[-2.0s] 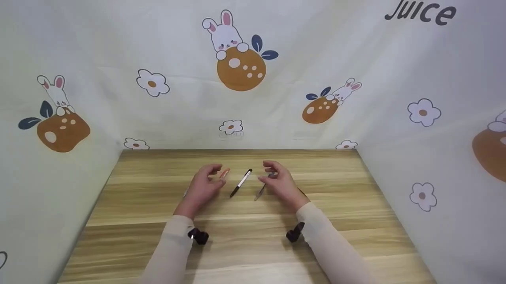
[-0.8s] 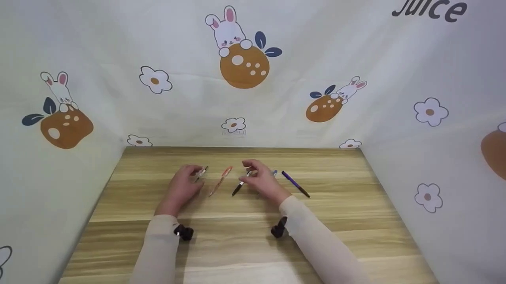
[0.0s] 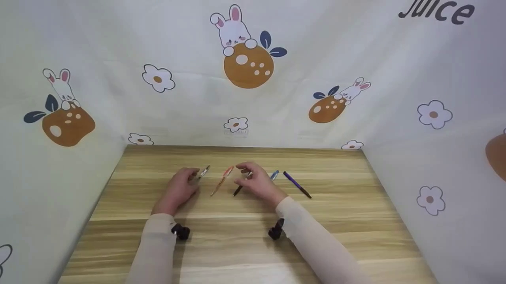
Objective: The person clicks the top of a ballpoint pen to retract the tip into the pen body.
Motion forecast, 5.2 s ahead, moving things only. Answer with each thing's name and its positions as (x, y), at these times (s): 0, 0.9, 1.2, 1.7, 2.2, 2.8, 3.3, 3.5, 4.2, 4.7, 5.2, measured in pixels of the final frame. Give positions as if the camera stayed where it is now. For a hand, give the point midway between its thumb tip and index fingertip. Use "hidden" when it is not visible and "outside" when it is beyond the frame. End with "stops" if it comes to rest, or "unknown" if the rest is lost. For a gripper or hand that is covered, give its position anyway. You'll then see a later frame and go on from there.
gray and white ballpoint pen: (198, 178) (200, 179) (200, 178) (200, 179) (202, 178) (211, 176) (221, 176) (224, 177) (232, 177) (237, 178) (242, 179)
left hand: (195, 180) (196, 182) (196, 183) (196, 183) (199, 182) (207, 181) (216, 182) (219, 183) (229, 182) (233, 183) (239, 184)
right hand: (233, 175) (235, 178) (234, 178) (231, 174) (225, 171) (223, 168) (226, 167) (227, 166) (233, 165) (236, 165) (241, 165)

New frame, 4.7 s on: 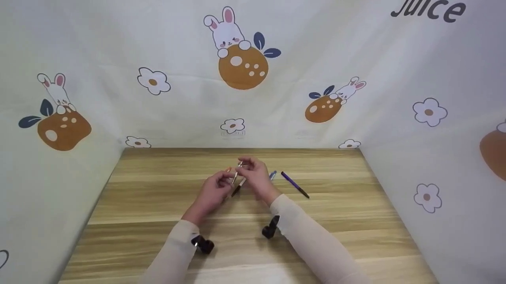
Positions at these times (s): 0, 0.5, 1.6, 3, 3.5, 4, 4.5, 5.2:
gray and white ballpoint pen: (234, 179) (239, 180) (253, 183) (261, 186) (261, 186) stops
left hand: (230, 185) (237, 185) (252, 188) (259, 190) stops
right hand: (234, 166) (238, 166) (250, 167) (253, 168) stops

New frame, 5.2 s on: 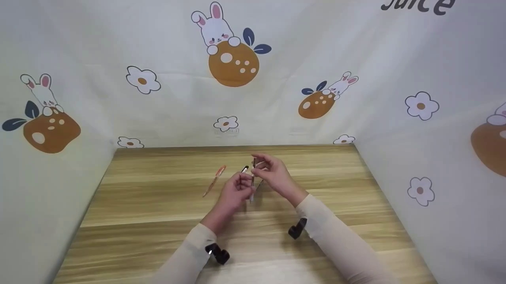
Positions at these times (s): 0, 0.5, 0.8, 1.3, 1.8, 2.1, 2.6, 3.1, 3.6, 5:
gray and white ballpoint pen: (253, 181) (249, 180) (246, 179) (238, 176) (230, 176) (226, 175) (221, 174) (214, 175) (203, 175) (193, 178)
left hand: (250, 187) (246, 186) (242, 184) (236, 181) (229, 181) (224, 180) (218, 179) (211, 179) (200, 179) (190, 181)
right hand: (249, 165) (249, 167) (249, 167) (249, 171) (249, 173) (250, 174) (250, 175) (250, 177) (250, 178) (252, 182)

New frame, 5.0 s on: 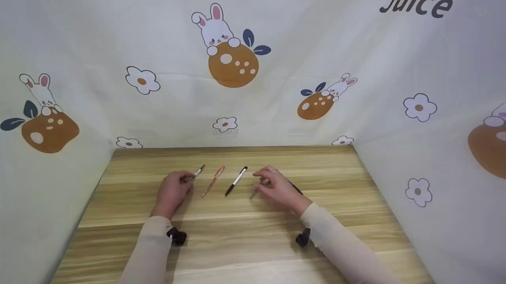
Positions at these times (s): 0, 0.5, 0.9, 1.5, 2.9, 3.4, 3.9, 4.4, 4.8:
left hand: (189, 181) (189, 183) (188, 183) (188, 181) (207, 185) stops

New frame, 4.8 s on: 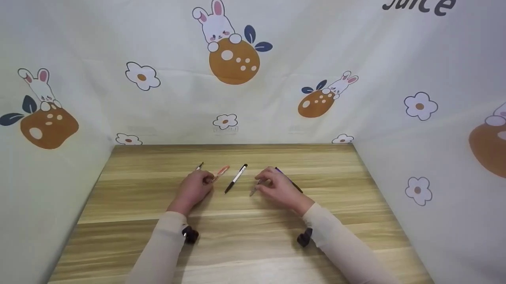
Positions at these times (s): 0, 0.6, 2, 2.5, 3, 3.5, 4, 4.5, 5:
orange and white ballpoint pen: (214, 179) (214, 179) (220, 175) (225, 175) (231, 175) (234, 176) (239, 177) (245, 179) (249, 180)
left hand: (210, 184) (209, 184) (217, 180) (221, 180) (225, 182) (229, 183) (236, 184) (244, 186) (247, 189)
right hand: (253, 186) (253, 185) (239, 165) (236, 165) (236, 164) (237, 162) (239, 161) (242, 161) (243, 163)

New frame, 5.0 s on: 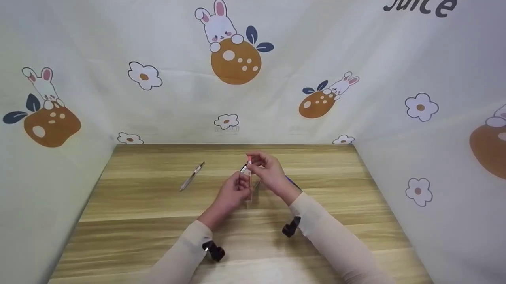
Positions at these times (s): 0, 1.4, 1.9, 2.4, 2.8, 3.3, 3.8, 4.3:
orange and white ballpoint pen: (250, 180) (254, 180) (253, 180) (245, 179) (238, 176) (233, 175) (226, 174) (217, 172)
left hand: (248, 188) (250, 189) (249, 189) (243, 186) (236, 184) (230, 182) (223, 179) (214, 176)
right hand: (244, 163) (247, 163) (248, 163) (249, 166) (251, 172) (253, 177) stops

